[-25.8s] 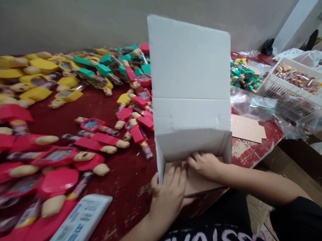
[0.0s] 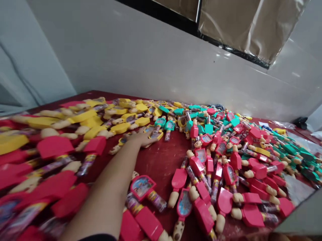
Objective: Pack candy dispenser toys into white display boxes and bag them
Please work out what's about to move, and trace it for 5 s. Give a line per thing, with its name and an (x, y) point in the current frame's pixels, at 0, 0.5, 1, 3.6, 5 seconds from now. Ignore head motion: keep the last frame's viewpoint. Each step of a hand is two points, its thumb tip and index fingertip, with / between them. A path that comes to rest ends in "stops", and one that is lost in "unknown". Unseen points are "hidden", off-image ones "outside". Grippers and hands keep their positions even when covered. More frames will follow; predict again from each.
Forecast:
yellow candy dispenser toy: (155, 135) (165, 154) (169, 159) outside hidden
yellow candy dispenser toy: (146, 131) (153, 147) (154, 154) outside outside
green candy dispenser toy: (159, 124) (167, 136) (184, 165) stops
left hand: (157, 139)/(151, 130) (171, 160)/(163, 145) (178, 158)/(162, 152) outside unknown

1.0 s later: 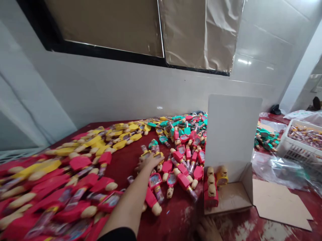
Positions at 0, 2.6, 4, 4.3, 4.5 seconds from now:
yellow candy dispenser toy: hidden (237, 175) (238, 191) stops
yellow candy dispenser toy: (158, 158) outside hidden outside outside
yellow candy dispenser toy: (146, 156) outside stops
left hand: (165, 155)/(153, 154) outside unknown
right hand: (194, 236)/(194, 230) (235, 171)/(236, 175) (258, 224)/(256, 214) outside outside

